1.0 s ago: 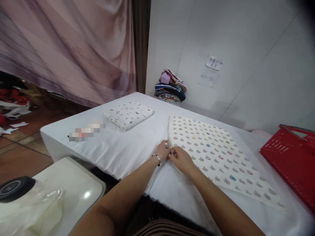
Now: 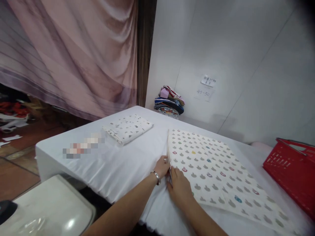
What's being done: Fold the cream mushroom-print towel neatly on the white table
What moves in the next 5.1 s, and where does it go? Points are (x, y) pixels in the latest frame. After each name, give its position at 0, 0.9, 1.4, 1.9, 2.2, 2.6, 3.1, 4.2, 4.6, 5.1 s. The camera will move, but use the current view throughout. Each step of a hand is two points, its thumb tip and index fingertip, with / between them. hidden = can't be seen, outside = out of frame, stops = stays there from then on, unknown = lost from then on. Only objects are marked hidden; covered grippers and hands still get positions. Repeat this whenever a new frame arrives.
cream mushroom-print towel: (209, 168) (215, 163) (233, 168) (233, 171) (229, 126) (222, 113) (203, 149) (202, 158) stops
left hand: (170, 164)/(169, 158) (167, 145)/(171, 134) (171, 131)/(173, 129) (188, 109)/(185, 109) (203, 70)/(200, 68) (195, 92)/(197, 89) (163, 155)/(166, 152) (196, 193)/(196, 191) (198, 192)/(198, 192) (199, 195)/(197, 193)
right hand: (171, 182)/(169, 168) (201, 174)/(194, 158) outside/(303, 194) (303, 157)/(292, 150) (312, 88)/(312, 102) (290, 128)/(282, 125) (249, 205)/(236, 197) (215, 206)/(212, 201) (217, 200)/(212, 201) (216, 206)/(211, 202)

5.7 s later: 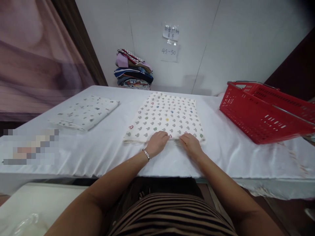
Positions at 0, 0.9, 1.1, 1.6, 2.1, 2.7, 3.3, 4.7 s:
left hand: (168, 139)/(169, 140) (167, 142)/(171, 142) (168, 141)/(171, 142) (170, 142)/(171, 144) (169, 143)/(172, 142) (170, 142)/(173, 143) (173, 144)/(176, 144) (152, 144)/(157, 139)
right hand: (180, 139)/(178, 141) (178, 146)/(175, 143) (180, 145)/(176, 142) (184, 143)/(177, 137) (179, 144)/(178, 143) (180, 145)/(179, 146) (197, 146)/(196, 146) (204, 156)/(200, 152)

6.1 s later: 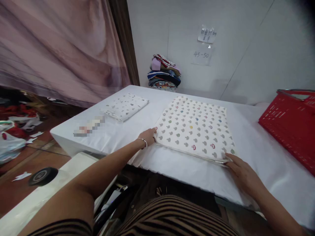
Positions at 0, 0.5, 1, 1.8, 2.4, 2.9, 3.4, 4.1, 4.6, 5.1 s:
left hand: (152, 138)/(156, 132) (166, 140)/(171, 140) (171, 140)/(174, 139) (171, 145)/(177, 144) (169, 151)/(170, 147) (165, 150)/(165, 151) (166, 151)/(166, 152) (163, 152)/(166, 153) (157, 150)/(160, 148) (158, 149)/(160, 149)
right hand: (229, 168)/(224, 164) (218, 161)/(215, 162) (197, 152)/(196, 154) (188, 154)/(186, 155) (188, 154)/(184, 154) (188, 156)/(184, 155) (184, 158)/(180, 156) (174, 152)/(173, 153) (174, 152)/(173, 153) (176, 156)/(174, 156)

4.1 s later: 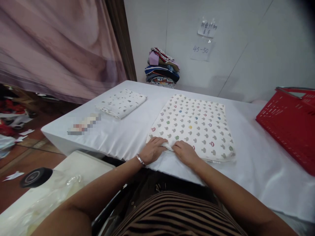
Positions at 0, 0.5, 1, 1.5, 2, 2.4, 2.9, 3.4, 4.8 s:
left hand: (163, 150)/(166, 151) (157, 149)/(160, 147) (158, 147)/(160, 147) (164, 149)/(165, 148) (163, 148)/(163, 149) (165, 151)/(164, 149) stops
right hand: (174, 150)/(173, 150) (174, 150)/(173, 151) (176, 154)/(174, 154) (176, 153)/(175, 154) (178, 151)/(176, 152) (177, 156)/(176, 155) (178, 153)/(177, 155) stops

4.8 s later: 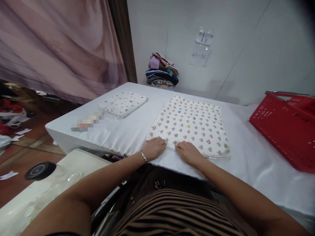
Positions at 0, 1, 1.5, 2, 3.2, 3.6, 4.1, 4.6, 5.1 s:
left hand: (165, 148)/(164, 147) (161, 147)/(165, 146) (168, 146)/(170, 145) (174, 145)/(175, 146) stops
right hand: (178, 150)/(177, 150) (180, 152)/(175, 150) (177, 149)/(176, 150) (191, 152)/(188, 150) (217, 156)/(213, 157) (216, 157)/(213, 158) (215, 149)/(213, 149) (217, 158)/(212, 155) (223, 154)/(217, 152)

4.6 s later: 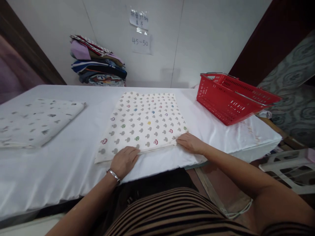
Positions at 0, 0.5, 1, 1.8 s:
left hand: (138, 154)/(139, 152) (138, 153)/(140, 151) (142, 154)/(143, 154) (163, 150)/(167, 149)
right hand: (180, 145)/(177, 144) (184, 139)/(179, 139) (188, 146)/(183, 146) (189, 145)/(183, 143)

